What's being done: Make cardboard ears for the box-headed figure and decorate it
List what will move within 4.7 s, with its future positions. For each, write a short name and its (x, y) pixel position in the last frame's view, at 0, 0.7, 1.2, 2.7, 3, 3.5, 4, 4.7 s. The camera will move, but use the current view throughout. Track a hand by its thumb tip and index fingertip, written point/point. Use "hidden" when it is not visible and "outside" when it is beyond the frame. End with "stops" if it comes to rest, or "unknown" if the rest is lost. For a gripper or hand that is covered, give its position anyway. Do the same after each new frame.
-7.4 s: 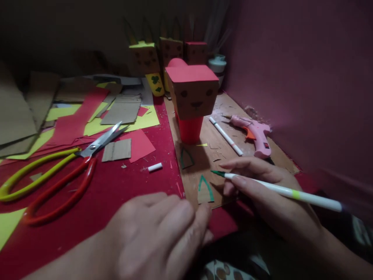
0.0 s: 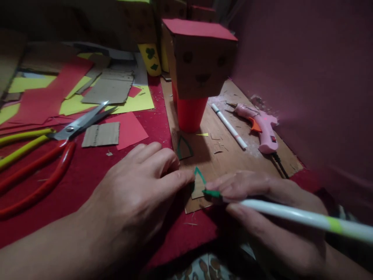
white marker with green tip: (297, 216) (291, 228) (280, 214) (271, 214) (269, 210) (271, 212) (268, 210) (272, 211)
left hand: (180, 179)/(191, 185) (183, 176)/(198, 185) (185, 175)/(201, 190) (185, 177)/(200, 188) stops
right hand: (222, 206)/(221, 202) (223, 209)/(219, 215) (216, 203)/(221, 211) (211, 206)/(214, 211) (211, 202)/(214, 209) (211, 205)/(216, 212) (212, 203)/(214, 206) (213, 206)/(219, 216)

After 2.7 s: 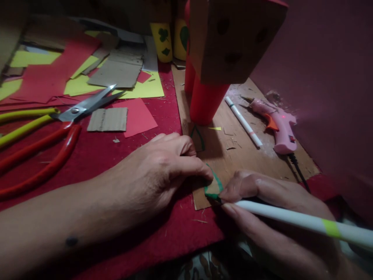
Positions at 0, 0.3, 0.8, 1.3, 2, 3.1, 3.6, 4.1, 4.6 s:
white marker with green tip: (297, 219) (296, 216) (298, 217) (295, 215) (299, 217) (297, 215) (297, 214) (299, 215) (312, 201)
right hand: (223, 204)/(228, 209) (224, 200)/(229, 208) (224, 203)/(231, 211) (225, 201)/(229, 205) (225, 204)/(234, 216) (227, 199)/(235, 213) (226, 195)/(231, 205) (228, 198)/(235, 211) (243, 192)/(255, 205)

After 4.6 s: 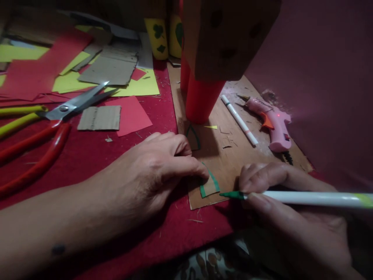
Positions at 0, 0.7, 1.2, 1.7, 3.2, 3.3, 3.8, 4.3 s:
white marker with green tip: (306, 198) (315, 201) (310, 203) (300, 223) (294, 225) (293, 225) (295, 228) (307, 218)
left hand: (192, 169)/(206, 180) (178, 143)/(188, 150) (182, 152)/(196, 164) unknown
right hand: (239, 190)/(250, 204) (240, 189)/(251, 205) (232, 187)/(236, 194) (229, 193)/(226, 194) (226, 195)/(226, 204) (226, 194)/(226, 206) (224, 196)/(230, 217) (228, 197)/(237, 207)

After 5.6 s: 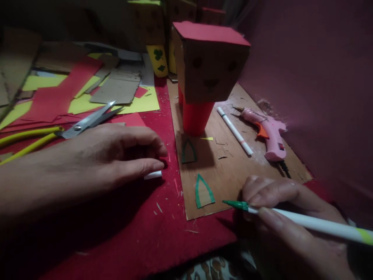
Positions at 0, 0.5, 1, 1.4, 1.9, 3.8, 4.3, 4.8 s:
white marker with green tip: (309, 223) (313, 225) (301, 231) (294, 231) (293, 232) (309, 235) (309, 229) hidden
small white marker cap: (153, 175) hidden hidden hidden hidden hidden hidden (180, 196)
right hand: (252, 204)/(255, 213) (246, 203)/(254, 214) (233, 199)/(235, 211) (230, 195)/(229, 209) (232, 199)/(232, 215) (234, 200)/(241, 217) (234, 196)/(238, 201) (241, 201)/(242, 208)

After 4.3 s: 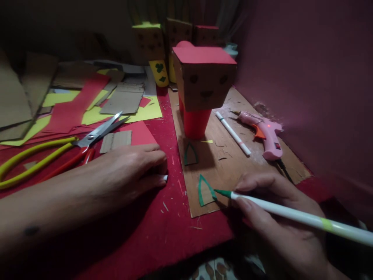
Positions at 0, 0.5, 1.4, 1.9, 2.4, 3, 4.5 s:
white marker with green tip: (297, 216) (297, 218) (288, 240) (304, 173) (227, 139) stops
small white marker cap: hidden (185, 189) (198, 213) (239, 123) (219, 117) (217, 119) (217, 119)
pink hot glue gun: (265, 132) (265, 132) (265, 132) (265, 132) (265, 132) (265, 132) (309, 120)
right hand: (234, 193)/(237, 198) (239, 196)/(239, 202) (230, 225)/(236, 226) (251, 163)/(242, 158) (234, 136)/(217, 130) (213, 201)/(193, 168) (299, 132)/(293, 134)

